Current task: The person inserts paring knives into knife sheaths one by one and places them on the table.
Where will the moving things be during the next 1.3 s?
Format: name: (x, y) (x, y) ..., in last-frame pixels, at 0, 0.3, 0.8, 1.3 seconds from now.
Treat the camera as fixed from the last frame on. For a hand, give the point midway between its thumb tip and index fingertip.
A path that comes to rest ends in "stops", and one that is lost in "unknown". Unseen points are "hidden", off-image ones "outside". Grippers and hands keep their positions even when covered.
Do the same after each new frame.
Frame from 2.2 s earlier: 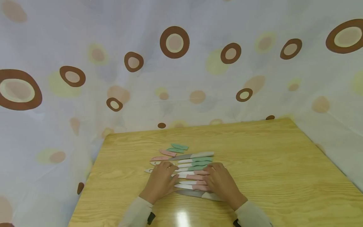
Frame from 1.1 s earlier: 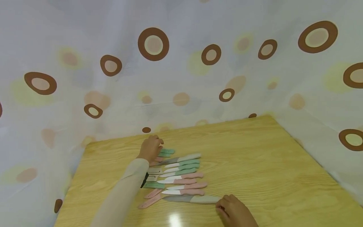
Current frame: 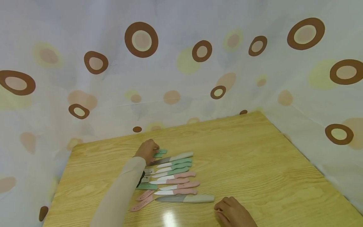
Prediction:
green knife sheath: (160, 151) (160, 149) (161, 149) (162, 143)
right hand: (218, 206) (217, 207) (218, 208) (212, 202)

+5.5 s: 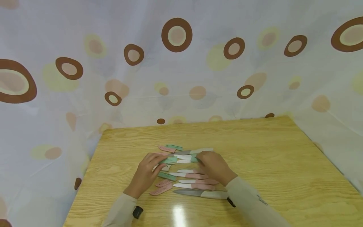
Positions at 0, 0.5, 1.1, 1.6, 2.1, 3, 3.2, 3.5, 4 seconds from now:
green knife sheath: (169, 160) (169, 160) (169, 160) (170, 161) (176, 165) (177, 165) (187, 155) (216, 148) (222, 149)
green-handled paring knife: (193, 160) (196, 161) (195, 161) (192, 163) (188, 166) (189, 168) (197, 161) (223, 157) (225, 158)
right hand: (202, 161) (206, 163) (205, 163) (201, 164) (197, 166) (201, 170) (212, 167) (229, 164) (229, 163)

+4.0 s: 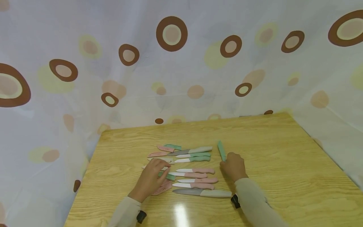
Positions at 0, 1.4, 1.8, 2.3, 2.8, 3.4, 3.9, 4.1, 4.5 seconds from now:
green knife sheath: (173, 147) (173, 147) (173, 147) (179, 148) (179, 147) (182, 143) (172, 144) (165, 153) (159, 158)
left hand: (175, 166) (176, 156) (180, 143) (182, 145) (180, 147) (185, 143) (177, 144) (171, 151) (165, 157)
right hand: (228, 162) (231, 163) (236, 171) (233, 180) (231, 182) (227, 183) (217, 164) (210, 155) (203, 154)

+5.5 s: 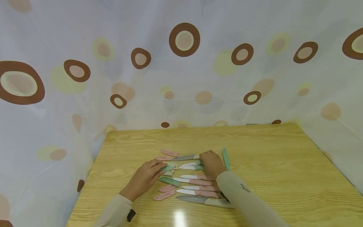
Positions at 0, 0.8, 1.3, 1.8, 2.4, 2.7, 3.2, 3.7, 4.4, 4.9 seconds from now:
green knife sheath: (166, 168) (168, 171) (171, 166) (173, 166) (174, 168) (175, 169) (185, 172) (186, 175) (222, 150) (233, 156)
green-handled paring knife: (197, 164) (198, 162) (202, 157) (203, 167) (200, 170) (199, 173) (196, 174) (195, 177) (231, 160) (238, 166)
left hand: (171, 167) (173, 168) (175, 164) (178, 164) (179, 165) (182, 165) (190, 166) (190, 169) (176, 167) (173, 172)
right hand: (206, 162) (206, 163) (212, 159) (214, 168) (210, 171) (208, 173) (204, 173) (203, 175) (237, 165) (243, 170)

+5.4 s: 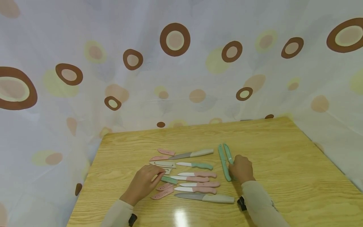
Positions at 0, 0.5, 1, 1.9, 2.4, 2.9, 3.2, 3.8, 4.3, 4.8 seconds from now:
pink knife sheath: (166, 152) (166, 152) (166, 152) (171, 153) (171, 152) (172, 148) (171, 147) (176, 155) (179, 159) (179, 160)
left hand: (170, 172) (172, 169) (171, 149) (174, 151) (173, 151) (175, 148) (176, 147) (179, 155) (181, 160) (182, 160)
right hand: (235, 164) (235, 165) (232, 184) (231, 194) (229, 194) (227, 195) (222, 186) (202, 173) (205, 169) (204, 172)

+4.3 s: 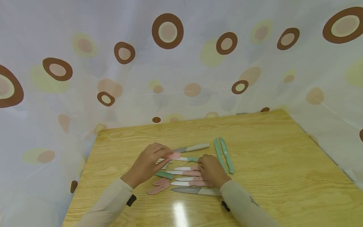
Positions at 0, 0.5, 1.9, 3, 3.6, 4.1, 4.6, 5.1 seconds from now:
pink knife sheath: (173, 155) (173, 156) (171, 156) (169, 156) (170, 156) (177, 161) (182, 161) (180, 161)
pink-handled paring knife: (193, 168) (193, 168) (195, 159) (196, 161) (196, 161) (190, 163) stops
left hand: (177, 155) (177, 156) (175, 155) (173, 156) (174, 156) (181, 159) (184, 159) (184, 157)

